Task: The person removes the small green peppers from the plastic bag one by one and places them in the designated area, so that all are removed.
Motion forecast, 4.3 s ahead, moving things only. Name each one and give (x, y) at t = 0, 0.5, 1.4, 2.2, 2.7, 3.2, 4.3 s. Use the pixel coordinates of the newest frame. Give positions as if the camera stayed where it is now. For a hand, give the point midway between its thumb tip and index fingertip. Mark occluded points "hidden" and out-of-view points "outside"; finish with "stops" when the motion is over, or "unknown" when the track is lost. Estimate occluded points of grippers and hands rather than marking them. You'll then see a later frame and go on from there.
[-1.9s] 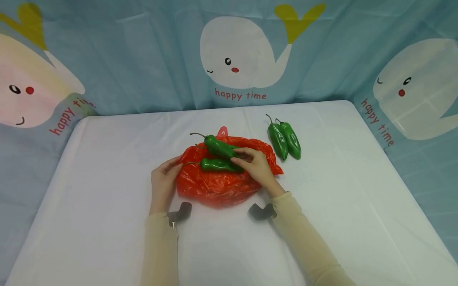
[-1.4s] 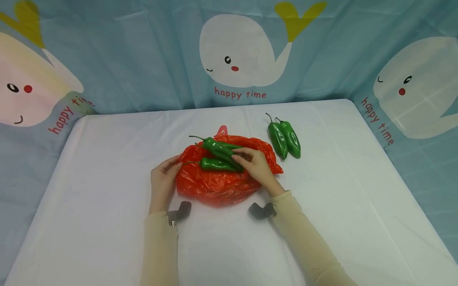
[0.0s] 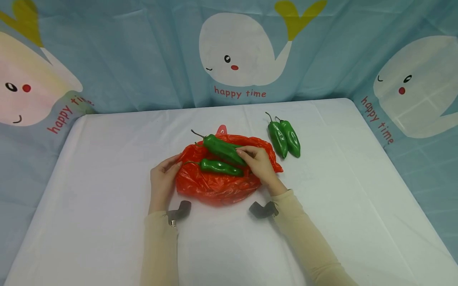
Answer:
green pepper: (223, 149) (228, 144) (245, 133) (260, 128) (274, 124) (287, 121) (303, 131)
right hand: (232, 151) (238, 147) (254, 139) (268, 134) (280, 130) (293, 130) (309, 137)

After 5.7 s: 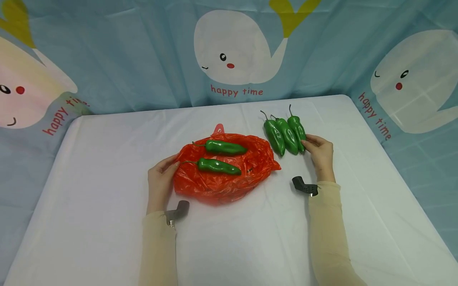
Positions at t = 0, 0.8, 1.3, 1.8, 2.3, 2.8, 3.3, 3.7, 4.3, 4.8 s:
right hand: (301, 138) (302, 136) (305, 134) (300, 129) (278, 129) (256, 136) (239, 146) (225, 157) (221, 163) (219, 167)

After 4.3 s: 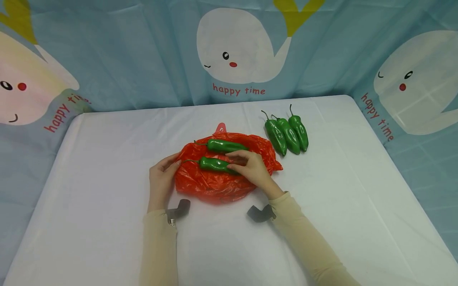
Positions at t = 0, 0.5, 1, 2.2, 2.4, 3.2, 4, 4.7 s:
green pepper: (220, 165) (219, 165) (219, 164) (218, 164) (218, 164) (220, 159) (229, 145) (237, 140)
right hand: (222, 162) (220, 166) (220, 167) (218, 166) (220, 166) (222, 161) (235, 148) (241, 145)

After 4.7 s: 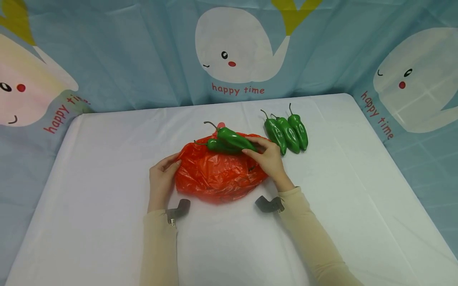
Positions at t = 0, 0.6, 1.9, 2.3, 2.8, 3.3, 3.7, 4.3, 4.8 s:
green pepper: (236, 140) (244, 133) (271, 123) (279, 121) (291, 119) (303, 119) (310, 123) (312, 130) (313, 130)
right hand: (240, 144) (249, 139) (275, 130) (283, 128) (294, 126) (305, 127) (312, 130) (315, 134) (316, 134)

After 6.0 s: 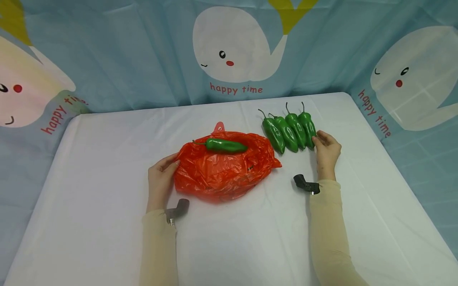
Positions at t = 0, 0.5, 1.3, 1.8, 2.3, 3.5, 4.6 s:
green pepper: (226, 146) (226, 146) (226, 146) (226, 146) (226, 146) (224, 149) (222, 159)
right hand: (313, 134) (316, 131) (285, 126) (258, 131) (239, 142) (234, 148) (229, 156)

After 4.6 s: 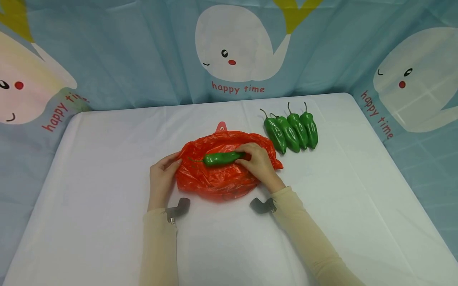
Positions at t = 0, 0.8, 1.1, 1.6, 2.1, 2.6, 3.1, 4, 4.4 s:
green pepper: (223, 158) (216, 162) (216, 162) (215, 162) (216, 160) (220, 154) (226, 145) (269, 119) (275, 115)
right hand: (231, 156) (225, 164) (225, 164) (224, 166) (227, 163) (230, 158) (237, 151) (276, 131) (282, 129)

